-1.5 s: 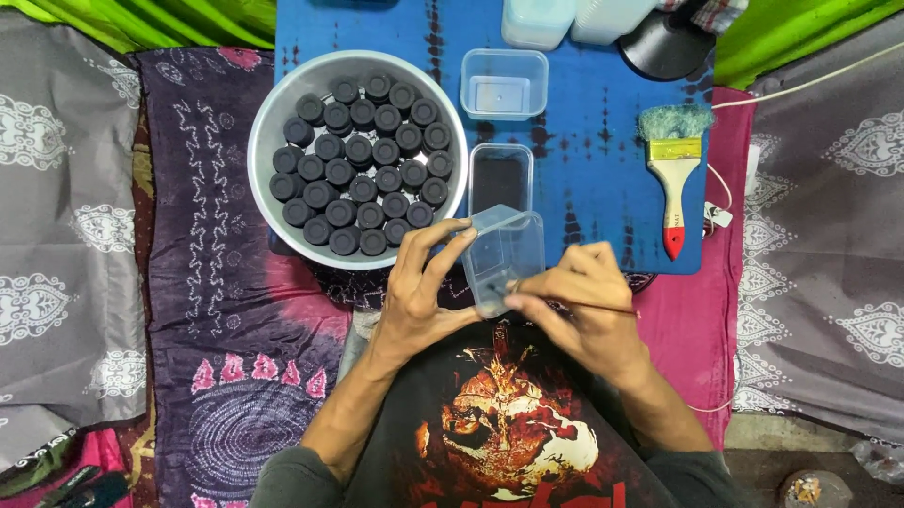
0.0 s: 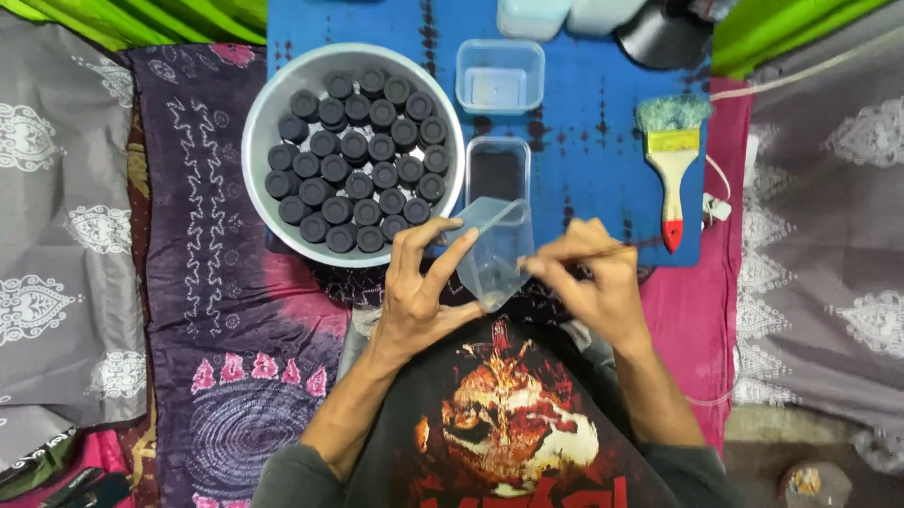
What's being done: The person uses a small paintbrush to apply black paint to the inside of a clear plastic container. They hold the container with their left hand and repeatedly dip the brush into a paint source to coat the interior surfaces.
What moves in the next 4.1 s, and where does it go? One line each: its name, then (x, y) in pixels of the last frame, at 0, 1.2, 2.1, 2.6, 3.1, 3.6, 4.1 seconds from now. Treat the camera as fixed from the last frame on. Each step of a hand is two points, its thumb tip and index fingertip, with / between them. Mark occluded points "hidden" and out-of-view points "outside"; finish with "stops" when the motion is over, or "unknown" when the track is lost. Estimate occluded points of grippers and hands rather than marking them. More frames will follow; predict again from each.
clear plastic container: (493, 253) (495, 250) (498, 249) (498, 253) (504, 259) (505, 251) (505, 236)
thin brown-handled paintbrush: (582, 257) (600, 266) (615, 262) (595, 263) (584, 263) (597, 248) (599, 249)
left hand: (507, 297)/(480, 230) (506, 294)/(473, 220) (505, 294)/(468, 212) (509, 299)/(473, 215) (507, 306)/(473, 219) (505, 304)/(490, 233) (522, 307)/(472, 217)
right hand: (521, 263)/(533, 269) (545, 268)/(548, 278) (560, 276)/(554, 285) (544, 273)/(542, 285) (533, 271)/(543, 287) (571, 239)/(554, 266) (590, 238)/(567, 262)

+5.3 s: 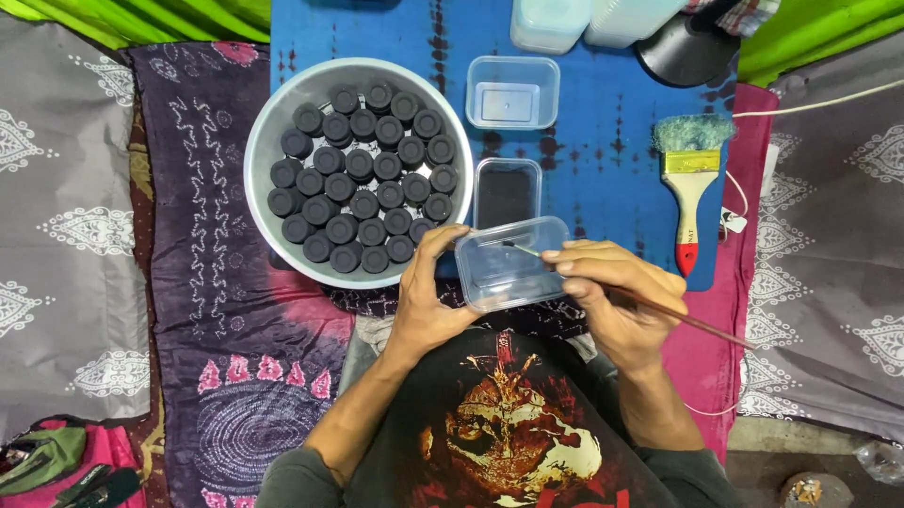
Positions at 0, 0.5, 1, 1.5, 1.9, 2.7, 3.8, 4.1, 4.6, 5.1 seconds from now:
clear plastic container: (514, 264) (519, 270) (519, 279) (520, 287) (522, 289) (512, 271) (502, 286) stops
thin brown-handled paintbrush: (630, 295) (592, 311) (596, 320) (595, 315) (574, 325) (597, 288) (608, 299) (564, 323) (587, 303) (581, 292)
left hand: (503, 298)/(466, 229) (506, 309)/(472, 239) (506, 314)/(475, 247) (508, 318)/(477, 255) (510, 321)/(477, 255) (513, 316)/(474, 237) (509, 328)/(474, 244) (508, 325)/(470, 244) stops
right hand: (560, 278)/(561, 273) (519, 281)/(537, 285) (527, 303)/(548, 307) (529, 309)/(548, 311) (515, 298)/(519, 300) (550, 272)/(569, 269) (554, 287)/(569, 288) (513, 321)/(528, 325) (535, 296)/(551, 304) (530, 288)/(548, 294)

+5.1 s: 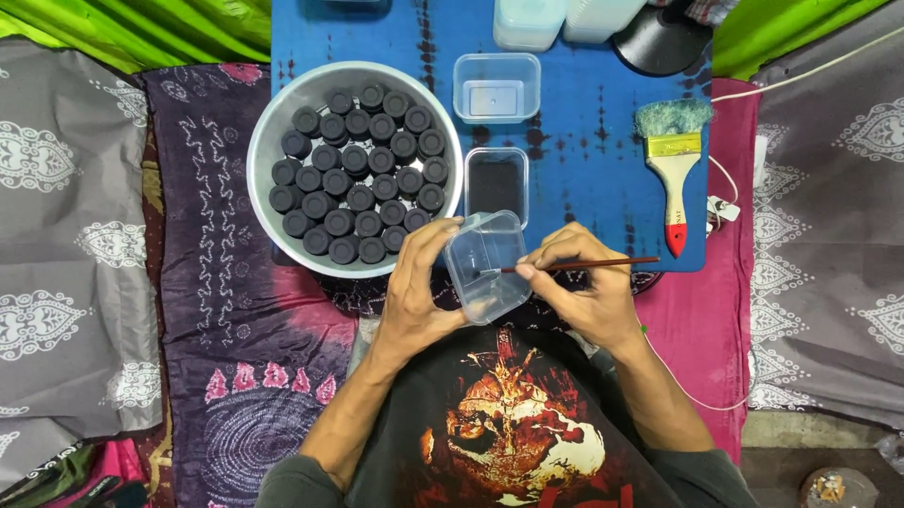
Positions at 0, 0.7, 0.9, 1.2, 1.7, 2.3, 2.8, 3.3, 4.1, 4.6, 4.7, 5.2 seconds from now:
thin brown-handled paintbrush: (568, 265) (571, 272) (569, 278) (579, 284) (548, 303) (551, 306) (566, 287) (567, 273) (563, 266) (616, 256) (600, 256) (595, 293)
left hand: (497, 298)/(457, 228) (498, 298)/(471, 235) (498, 299)/(473, 237) (498, 298)/(473, 236) (497, 297)/(477, 235) (498, 297)/(478, 237) (496, 298)/(478, 243) (495, 301)/(478, 243) (492, 303)/(473, 242) (485, 297)/(459, 233) stops
right hand: (520, 265)/(536, 269) (529, 268)/(546, 276) (522, 273)/(537, 282) (536, 265)/(544, 274) (512, 281)/(520, 293) (513, 292)/(521, 301) (522, 277)/(537, 288) (527, 270)/(540, 277) (522, 266)/(535, 272) (563, 265)/(580, 265) (552, 263)/(570, 265) (541, 288)/(560, 296)

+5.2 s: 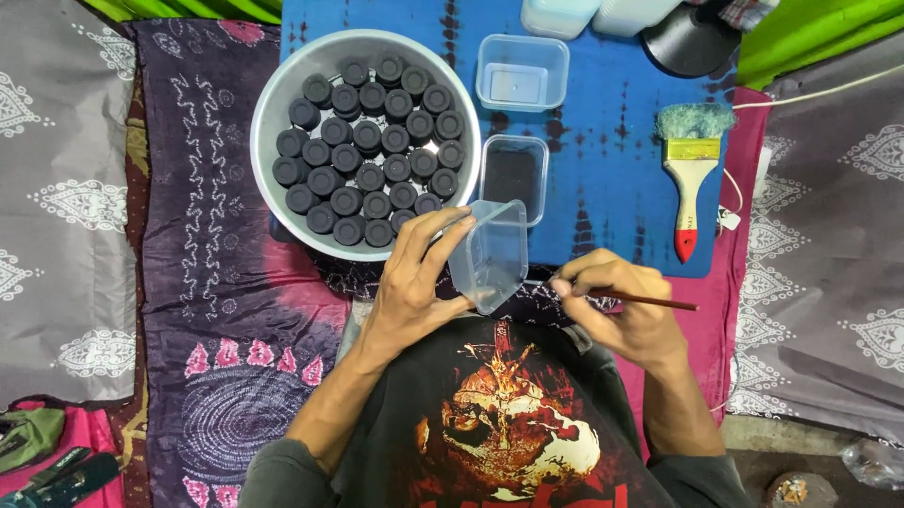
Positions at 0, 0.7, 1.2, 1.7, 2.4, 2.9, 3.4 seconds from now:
clear plastic container: (489, 255) (492, 256) (493, 258) (496, 258) (496, 268) (505, 279) (502, 280)
thin brown-handled paintbrush: (610, 294) (624, 293) (618, 293) (622, 289) (640, 289) (647, 286) (586, 285)
left hand: (496, 286)/(475, 217) (497, 288)/(476, 218) (499, 289)/(478, 220) (499, 291)/(478, 220) (503, 311)/(476, 221) (504, 332)/(483, 228) (501, 332)/(476, 226)
right hand: (554, 284)/(574, 294) (563, 282)/(584, 293) (556, 282)/(579, 296) (564, 272)/(585, 288) (573, 266)/(592, 285) (579, 270)/(606, 285) (539, 277)/(542, 266)

